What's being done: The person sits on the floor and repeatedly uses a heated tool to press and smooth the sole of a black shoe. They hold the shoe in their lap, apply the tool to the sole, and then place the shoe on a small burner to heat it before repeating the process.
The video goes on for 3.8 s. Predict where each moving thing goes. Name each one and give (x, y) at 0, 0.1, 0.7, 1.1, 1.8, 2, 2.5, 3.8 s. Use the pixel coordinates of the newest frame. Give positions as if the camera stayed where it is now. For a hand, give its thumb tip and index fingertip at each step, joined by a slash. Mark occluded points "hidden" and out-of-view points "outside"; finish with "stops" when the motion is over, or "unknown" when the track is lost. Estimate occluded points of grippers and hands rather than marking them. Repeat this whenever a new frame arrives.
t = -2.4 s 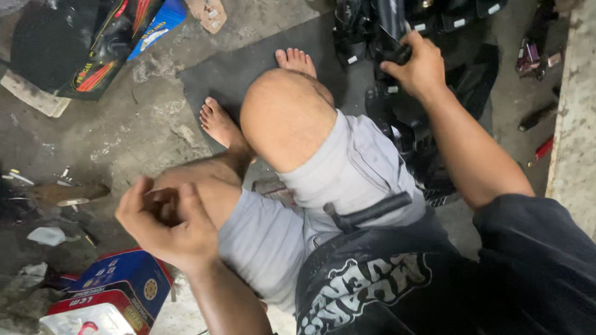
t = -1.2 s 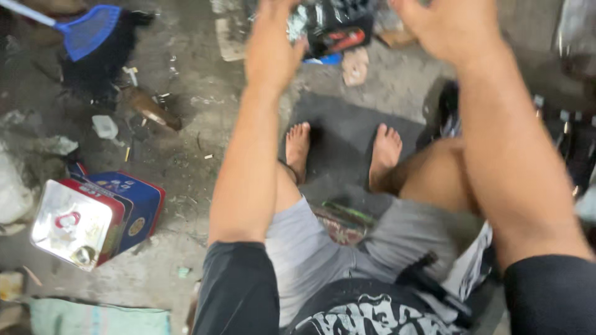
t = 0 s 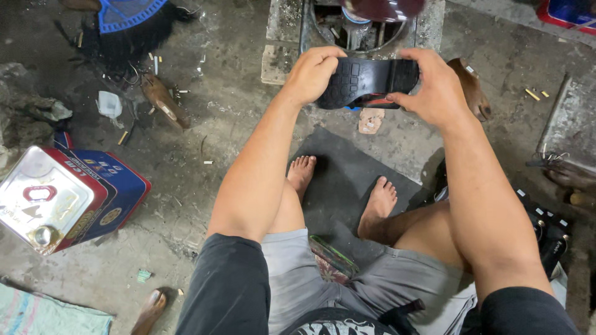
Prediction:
black rubber outsole: (368, 81) (366, 80) (359, 64) (398, 22) (383, 38) (345, 22) (413, 62) (416, 251)
left hand: (334, 61)/(342, 56) (331, 56)/(336, 43) (301, 43)/(286, 26) (323, 51)/(310, 28) (347, 74)/(341, 52) (333, 54)/(318, 35) (353, 68)/(351, 64) (419, 189)/(416, 162)
right hand: (393, 99)/(402, 58) (393, 99)/(403, 57) (390, 91)/(405, 58) (408, 57)/(438, 31) (422, 70)/(446, 26) (421, 70)/(444, 32) (552, 127)/(569, 124) outside

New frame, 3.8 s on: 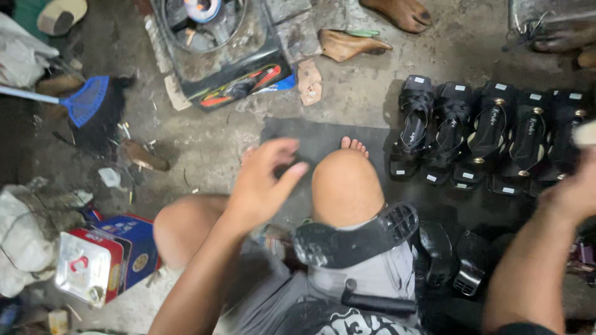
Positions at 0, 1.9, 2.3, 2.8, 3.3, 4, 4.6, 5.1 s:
black rubber outsole: (356, 239) (356, 239) (356, 239) (356, 239) (424, 206) (303, 282) (273, 278) (277, 284)
black strappy sandal upper: hidden hidden (260, 34) (259, 167) (256, 272) (251, 254) (239, 248) (260, 251)
left hand: (302, 171)/(291, 145) (287, 119)/(271, 102) (262, 98)/(220, 84) (228, 135)/(227, 104) (241, 235)/(240, 205) (230, 261)/(249, 225) (227, 265)/(248, 230) (241, 278)/(249, 235)

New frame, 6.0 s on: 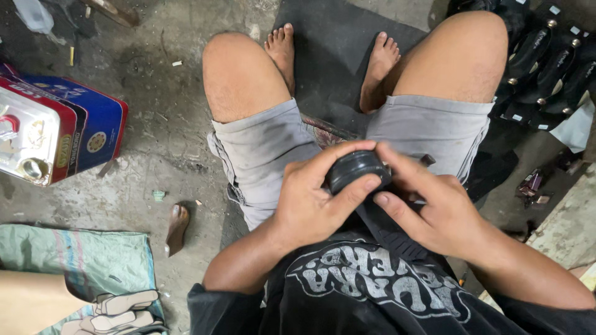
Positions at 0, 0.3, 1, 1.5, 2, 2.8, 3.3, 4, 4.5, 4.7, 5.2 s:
black rubber outsole: (374, 205) (382, 158) (406, 155) (418, 175) (402, 187) (415, 186) (415, 188) (417, 121) (380, 116) (383, 113) (416, 107)
black strappy sandal upper: (346, 160) (396, 123) (400, 121) (411, 131) (388, 155) (401, 163) (401, 168) (396, 139) (323, 131) (322, 127) (435, 123)
left hand: (371, 178)/(365, 142) (315, 149)/(299, 108) (385, 191)/(365, 128) (393, 187)/(362, 111) (382, 180)/(386, 156) (382, 191)/(384, 170) (385, 202)/(380, 174) (385, 142)/(373, 116) (411, 142)/(419, 118) (415, 139)/(418, 125) (426, 127)/(434, 116)
right hand: (386, 201)/(392, 147) (445, 186)/(453, 170) (442, 124)/(472, 116) (454, 140)/(480, 126) (431, 162)/(444, 151) (441, 176)/(451, 161) (441, 176)/(469, 144) (432, 142)/(446, 123) (413, 136)/(428, 125) (418, 131)/(430, 123) (432, 133)/(448, 108)

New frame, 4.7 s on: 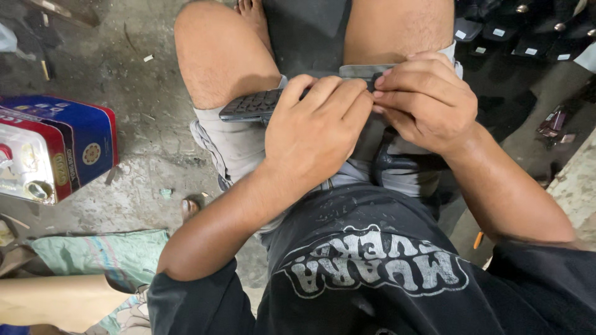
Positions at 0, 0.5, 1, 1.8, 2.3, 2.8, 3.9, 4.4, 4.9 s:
black rubber outsole: (312, 98) (344, 85) (363, 82) (462, 114) (418, 169) (365, 154) (345, 133) (347, 131) hidden
black strappy sandal upper: (261, 121) (384, 93) (384, 95) (458, 127) (402, 231) (327, 215) (313, 189) (319, 195) (330, 59)
left hand: (360, 116)/(361, 100) (371, 101)/(376, 87) (369, 96)/(368, 86) (405, 117)/(407, 99) (392, 225)/(383, 183) (341, 213)/(306, 178) (327, 180)/(317, 158) (296, 206)/(321, 165) (248, 120)/(256, 81)
right hand: (372, 103)/(379, 94) (388, 103)/(399, 72) (403, 100)/(409, 73) (501, 149)/(508, 94) (431, 255)/(425, 199) (356, 217)/(339, 174) (341, 170)/(342, 158) (342, 186)/(351, 166) (366, 156)/(371, 139)

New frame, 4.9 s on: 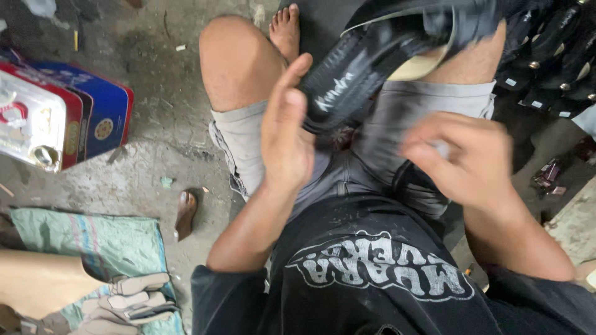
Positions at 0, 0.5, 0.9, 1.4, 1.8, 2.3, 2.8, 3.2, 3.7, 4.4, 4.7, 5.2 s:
black rubber outsole: hidden hidden hidden hidden hidden hidden hidden (322, 63) (342, 159) (354, 160) stops
black strappy sandal upper: (391, 51) (375, 65) (363, 115) (362, 116) (339, 59) outside outside (299, 87) (326, 153) (337, 159) (330, 163) (331, 161)
black-handled cobbler's hammer: (414, 184) (414, 184) (414, 184) (414, 184) (414, 184) (414, 184) (414, 184) (443, 180) (488, 173) (429, 192) (422, 198) (419, 181)
left hand: (301, 98)/(310, 65) (328, 101)/(333, 72) (346, 108)/(348, 105) (339, 91)/(342, 61) (287, 22)/outside outside outside (313, 67)/outside (342, 190)/(313, 107) (351, 199)/(332, 120) (344, 186)/(328, 122) (346, 198)/(340, 119)
right hand: (412, 149)/(414, 135) (413, 116)/(405, 102) (407, 125)/(400, 121) (401, 124)/(399, 127) (405, 133)/(427, 93) outside unknown

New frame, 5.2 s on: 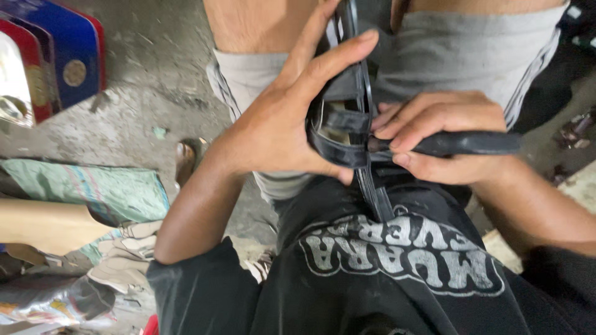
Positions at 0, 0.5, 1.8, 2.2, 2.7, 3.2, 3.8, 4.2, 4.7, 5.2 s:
black rubber outsole: (368, 116) (371, 123) (365, 125) (383, 106) (391, 100) (400, 113) (421, 111) (411, 132) (392, 145) (388, 163)
black strappy sandal upper: (343, 116) (350, 113) (341, 125) (353, 105) (363, 105) (371, 118) (388, 107) (383, 126) (370, 139) (365, 156)
black-handled cobbler's hammer: (447, 143) (449, 150) (463, 119) (510, 114) (531, 123) (539, 158) (576, 200) (521, 181) (485, 180) (465, 187)
left hand: (358, 164)/(359, 57) (363, 133)/(365, 66) (362, 116)/(353, 27) (372, 112)/(368, 7) (388, 128)/(394, 53) (401, 132)/(408, 91) (421, 175)/(432, 26) (403, 179)/(430, 67) (390, 180)/(413, 104) (386, 188)/(413, 144)
right hand: (396, 152)/(400, 142) (398, 149)/(402, 138) (398, 123)/(402, 110) (431, 119)/(441, 106) (438, 140)/(443, 125) (453, 153)/(462, 140) (480, 189)/(500, 184) (447, 182)/(454, 172) (430, 185)/(435, 177) (418, 193)/(423, 185)

